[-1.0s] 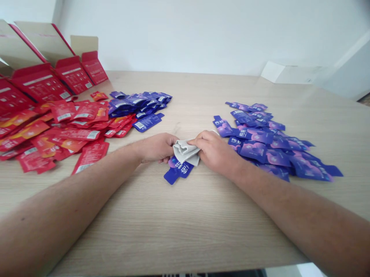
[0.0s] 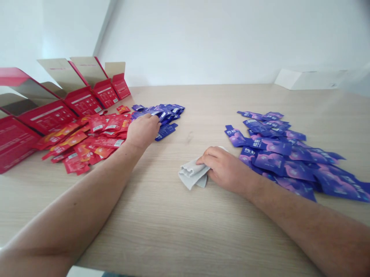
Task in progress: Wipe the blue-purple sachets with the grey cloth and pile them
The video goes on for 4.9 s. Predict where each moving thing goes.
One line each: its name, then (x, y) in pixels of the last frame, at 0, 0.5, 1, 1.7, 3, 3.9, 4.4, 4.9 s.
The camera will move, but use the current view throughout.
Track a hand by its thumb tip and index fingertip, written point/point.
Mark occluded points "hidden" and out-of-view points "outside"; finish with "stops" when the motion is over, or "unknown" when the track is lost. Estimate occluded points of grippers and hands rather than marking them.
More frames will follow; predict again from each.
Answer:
folded grey cloth: (194, 173) (194, 175) (196, 175) (201, 174) (199, 174) (185, 190) (194, 172) (191, 180)
blue-purple sachet: (235, 136) (235, 136) (235, 136) (230, 136) (187, 162) (194, 160) (189, 176) (195, 157)
left hand: (160, 124)/(157, 125) (166, 131)/(162, 131) (219, 130)/(218, 130) (233, 142)/(235, 130) (190, 154)/(186, 158) (196, 160)/(193, 166) stops
right hand: (208, 168)/(197, 166) (209, 169)/(197, 166) (208, 167)/(202, 166) (211, 166)/(205, 165) (210, 167)/(201, 164) (198, 178)/(190, 177) (202, 172)/(194, 170) (201, 174)/(193, 173)

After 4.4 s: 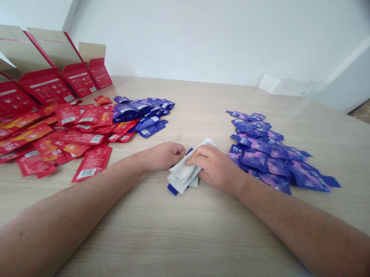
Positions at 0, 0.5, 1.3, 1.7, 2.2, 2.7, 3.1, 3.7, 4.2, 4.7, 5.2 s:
folded grey cloth: (186, 172) (182, 181) (179, 189) (179, 189) (185, 171) (181, 183) (179, 187) (185, 172) (179, 186) (184, 174) (182, 183)
blue-purple sachet: (179, 175) (186, 156) (179, 165) (179, 166) (175, 182) (181, 161) (180, 163) (174, 185) (181, 162) (173, 185) (182, 160)
right hand: (194, 171)/(185, 170) (193, 174)/(184, 173) (192, 178)/(183, 177) (192, 177)/(183, 177) (195, 171)/(185, 168) (193, 174)/(184, 173) (194, 176)/(184, 175) (196, 171)/(186, 168) (194, 176)/(184, 174) (195, 172)/(186, 170) (195, 174)/(185, 173)

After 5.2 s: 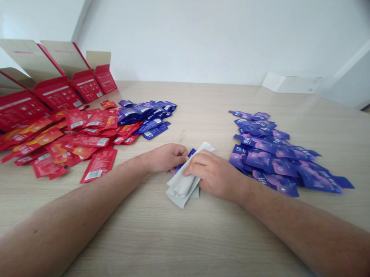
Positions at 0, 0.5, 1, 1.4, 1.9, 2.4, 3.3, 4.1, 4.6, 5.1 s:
folded grey cloth: (184, 183) (185, 177) (187, 174) (185, 179) (184, 179) (185, 179) (225, 126) (218, 131) (209, 135) (191, 166)
blue-purple sachet: (184, 161) (188, 157) (177, 186) (188, 157) (188, 156) (188, 156) (211, 175) (194, 169) (190, 172) (186, 181)
left hand: (191, 159)/(186, 165) (190, 159)/(186, 163) (191, 159)/(186, 163) (191, 159)/(186, 163) (191, 159)/(186, 163) (191, 158)/(186, 163) (196, 165)/(200, 165) (194, 165)/(190, 165) (191, 163)/(186, 167) (183, 166)/(185, 168)
right hand: (197, 174)/(187, 173) (197, 173)/(188, 172) (198, 172)/(188, 170) (197, 173)/(188, 171) (197, 174)/(188, 172) (197, 174)/(188, 172) (225, 128)/(225, 119) (219, 134)/(218, 125) (213, 141)/(211, 132) (204, 162)/(194, 159)

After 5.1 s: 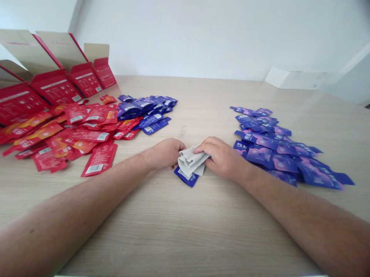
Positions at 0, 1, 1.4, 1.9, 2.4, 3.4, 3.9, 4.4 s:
folded grey cloth: (191, 162) (183, 183) (185, 176) (191, 166) (185, 182) (187, 173) (183, 185) (190, 167)
blue-purple sachet: (186, 175) (183, 161) (186, 156) (181, 174) (181, 162) (185, 156) (181, 163) (181, 170)
left hand: (184, 161)/(186, 163) (189, 157)/(187, 161) stops
right hand: (204, 157)/(195, 154) (198, 171)/(187, 171) (198, 169)/(188, 169) (201, 164)/(190, 164) (200, 169)/(188, 170) (200, 168)/(189, 167) (197, 173)/(186, 173) (199, 167)/(189, 165)

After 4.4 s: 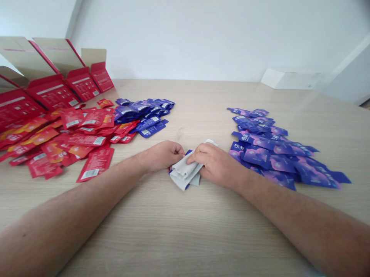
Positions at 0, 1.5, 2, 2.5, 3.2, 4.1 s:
folded grey cloth: (186, 170) (185, 174) (180, 187) (183, 175) (178, 181) (181, 176)
blue-purple sachet: (178, 173) (183, 159) (178, 165) (185, 156) (187, 156) (187, 154)
right hand: (196, 169)/(185, 168) (196, 171)/(185, 169) (196, 175)/(183, 174) (196, 171)/(184, 170) (192, 175)/(180, 173) (195, 171)/(182, 170)

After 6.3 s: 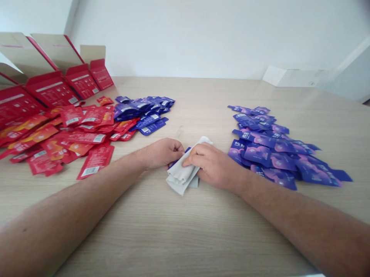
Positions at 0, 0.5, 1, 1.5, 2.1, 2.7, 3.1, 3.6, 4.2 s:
folded grey cloth: (183, 173) (190, 163) (189, 164) (192, 161) (177, 182) (171, 183) (175, 190) (192, 155) (183, 168)
blue-purple sachet: (178, 160) (177, 174) (177, 175) (179, 171) (182, 157) (188, 151) (180, 159) (181, 169) (179, 150)
left hand: (186, 156)/(183, 160) (185, 157)/(184, 160) (184, 158)/(183, 161) (184, 156)/(183, 160) (186, 154)/(183, 159) (185, 153)/(182, 158) (186, 153)/(182, 158) (182, 157)/(183, 159) (180, 146)/(176, 151)
right hand: (196, 167)/(184, 166) (205, 160)/(191, 159) (204, 159)/(192, 159) (202, 160)/(193, 158) (193, 172)/(183, 172) (187, 172)/(175, 170) (189, 177)/(178, 178) (203, 155)/(191, 152) (197, 166)/(186, 164)

